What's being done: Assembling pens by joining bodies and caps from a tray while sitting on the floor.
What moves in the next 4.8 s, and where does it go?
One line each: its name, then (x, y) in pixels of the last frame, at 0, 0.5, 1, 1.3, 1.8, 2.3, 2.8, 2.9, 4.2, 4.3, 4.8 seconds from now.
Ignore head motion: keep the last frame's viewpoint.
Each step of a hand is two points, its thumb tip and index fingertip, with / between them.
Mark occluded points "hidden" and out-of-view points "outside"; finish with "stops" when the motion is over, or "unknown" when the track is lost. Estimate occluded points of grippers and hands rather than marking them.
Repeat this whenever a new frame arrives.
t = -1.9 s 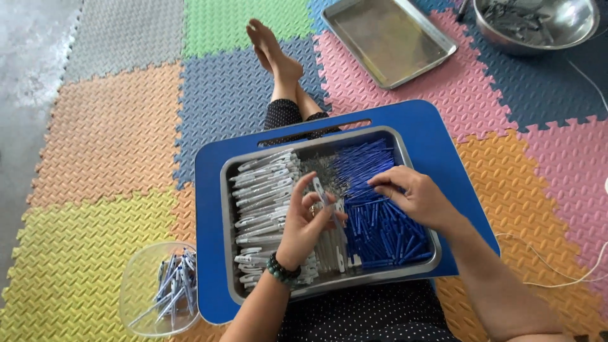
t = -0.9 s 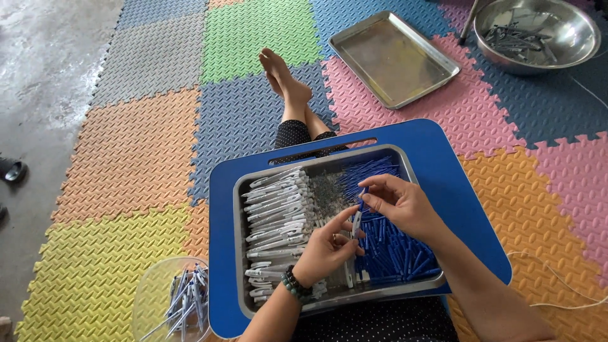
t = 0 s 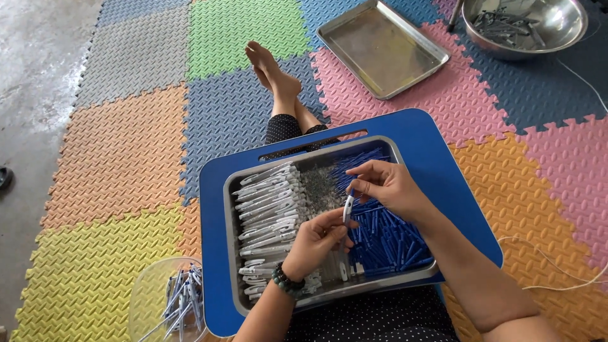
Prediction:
white pen body: (347, 213) (347, 214) (346, 211) (344, 213) (314, 204) (146, 293) hidden hidden hidden hidden hidden
left hand: (342, 227)/(345, 207) (340, 228)/(344, 209) (338, 222)/(343, 208) (340, 225)/(344, 210) (312, 225)/(316, 203) (153, 284)/(142, 275) (257, 237)/(255, 222) (293, 234)/(294, 223) (323, 219)/(323, 215) (324, 219)/(325, 214) (356, 225)/(357, 211)
right hand: (354, 184)/(349, 171) (355, 185)/(351, 177) (354, 187)/(348, 191) (352, 190)/(349, 197) (372, 189)/(369, 187) (365, 208)/(365, 205) (338, 210)/(339, 207) (337, 206)/(335, 205) (340, 189)/(334, 183) (340, 188)/(334, 183) (344, 182)/(339, 173)

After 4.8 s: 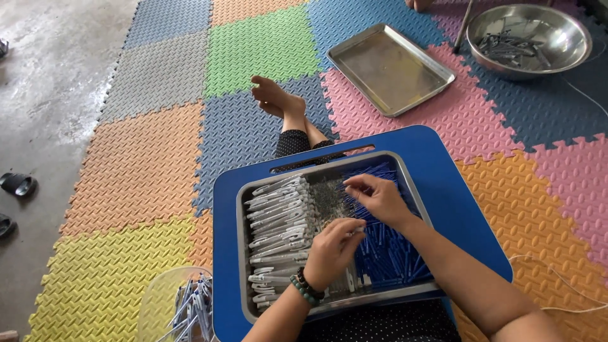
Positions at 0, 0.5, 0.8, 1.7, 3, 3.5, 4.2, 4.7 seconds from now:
white pen body: (355, 230) (344, 225) (346, 228) (350, 230) (334, 212) (343, 215) (351, 221) (353, 225)
left hand: (362, 236)/(362, 223) (343, 226)/(339, 209) (345, 228)/(340, 207) (348, 229)/(343, 205) (334, 223)/(333, 207) (343, 229)/(343, 210) (347, 234)/(350, 217) (351, 243)/(355, 221)
right hand: (350, 194)/(346, 186) (349, 216)/(348, 207) (353, 220)/(352, 212) (357, 224)/(354, 216) (396, 216)/(402, 214) (393, 200)/(388, 199) (404, 187)/(395, 187) (374, 198)/(356, 192)

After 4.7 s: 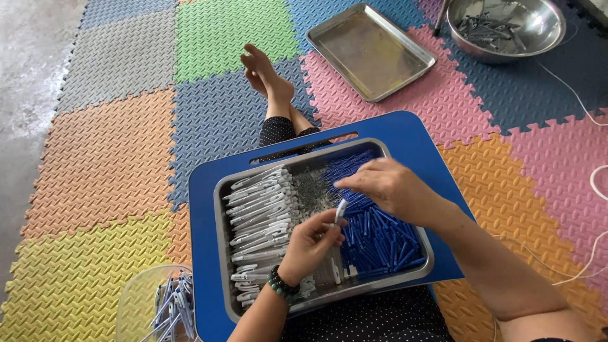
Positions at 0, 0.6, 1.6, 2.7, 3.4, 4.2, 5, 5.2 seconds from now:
white pen body: (339, 215) (325, 207) (340, 213) (342, 211) (339, 212) (337, 212) hidden hidden
left hand: (338, 233)/(341, 211) (325, 219)/(323, 199) (338, 233)/(341, 207) (338, 231)/(343, 207) (335, 232)/(341, 215) (333, 225)/(336, 213) (161, 305)/(142, 295) (196, 260)/(188, 250)
right hand: (360, 187)/(342, 182) (351, 213)/(354, 207) (351, 189)/(349, 176) (355, 181)/(346, 178) (350, 189)/(347, 190) (343, 189)/(343, 200) (323, 209)/(326, 204) (324, 208)/(326, 203)

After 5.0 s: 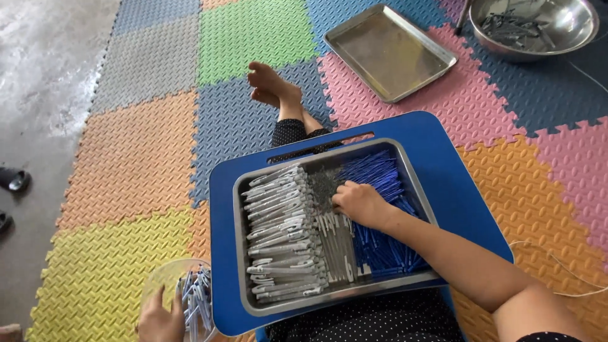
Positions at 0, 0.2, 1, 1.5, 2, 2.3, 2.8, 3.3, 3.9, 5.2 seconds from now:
white pen body: hidden hidden hidden hidden (351, 220) (338, 208) (345, 216) (337, 210) (340, 214) (341, 215)
left hand: (179, 296)/(161, 285) (213, 254)/(206, 244) (355, 237)/(340, 219) (347, 235)/(339, 210) (350, 229)/(348, 210) (339, 216)/(339, 199) (345, 221)/(345, 203) (337, 217)/(332, 193) (340, 220)/(337, 197) (343, 225)/(339, 201)
right hand: (336, 209)/(339, 205) (337, 209)/(340, 204) (345, 204)/(338, 196) (344, 205)/(339, 197) (345, 191)/(338, 178) (346, 189)/(347, 182) (349, 210)/(346, 203) (378, 189)/(384, 189) (384, 182)/(381, 181) (384, 205)/(385, 205)

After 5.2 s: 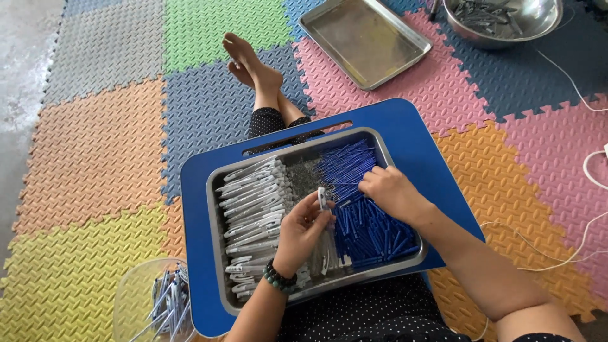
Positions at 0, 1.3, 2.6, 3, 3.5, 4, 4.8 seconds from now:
white pen body: (323, 202) (335, 207) (335, 198) (336, 197) (335, 197) (128, 264) hidden
left hand: (325, 212)/(321, 189) (334, 221)/(336, 196) (328, 215)/(332, 207) (330, 216)/(336, 208) (329, 217)/(336, 206) (137, 284)/(132, 280) (320, 233)/(323, 217)
right hand: (366, 190)/(367, 189) (342, 175)/(336, 166) (343, 165)/(342, 176) (342, 170)/(340, 179) (345, 168)/(338, 174) (332, 188)/(331, 185) (314, 186)/(310, 185)

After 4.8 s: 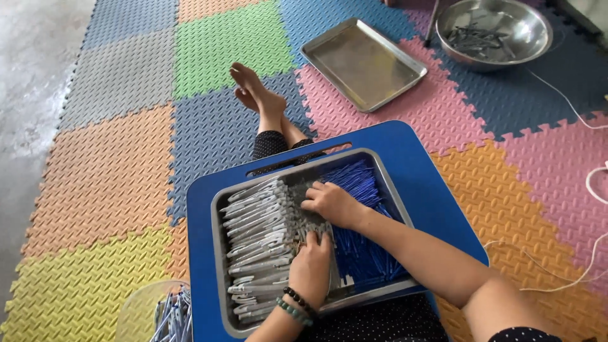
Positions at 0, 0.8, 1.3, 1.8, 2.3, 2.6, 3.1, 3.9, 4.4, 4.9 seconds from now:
white pen body: hidden hidden (322, 216) (324, 221) (307, 217) (309, 217) (321, 222) (323, 223) (317, 221) (323, 223)
left hand: (319, 253)/(323, 236) (324, 244)/(321, 231) (323, 224)/(319, 206) (325, 228)/(321, 209) (310, 222)/(306, 202) (310, 223)/(305, 200) (318, 229)/(318, 205) (320, 230)/(317, 202) (315, 227)/(314, 204) (321, 231)/(320, 209)
right hand: (313, 206)/(310, 206) (317, 203)/(310, 195) (329, 199)/(326, 199) (325, 214)/(318, 210) (360, 198)/(364, 193) (361, 192)/(360, 188) (361, 195)/(353, 195) (341, 194)/(326, 193) (350, 220)/(355, 226) (337, 214)/(329, 208)

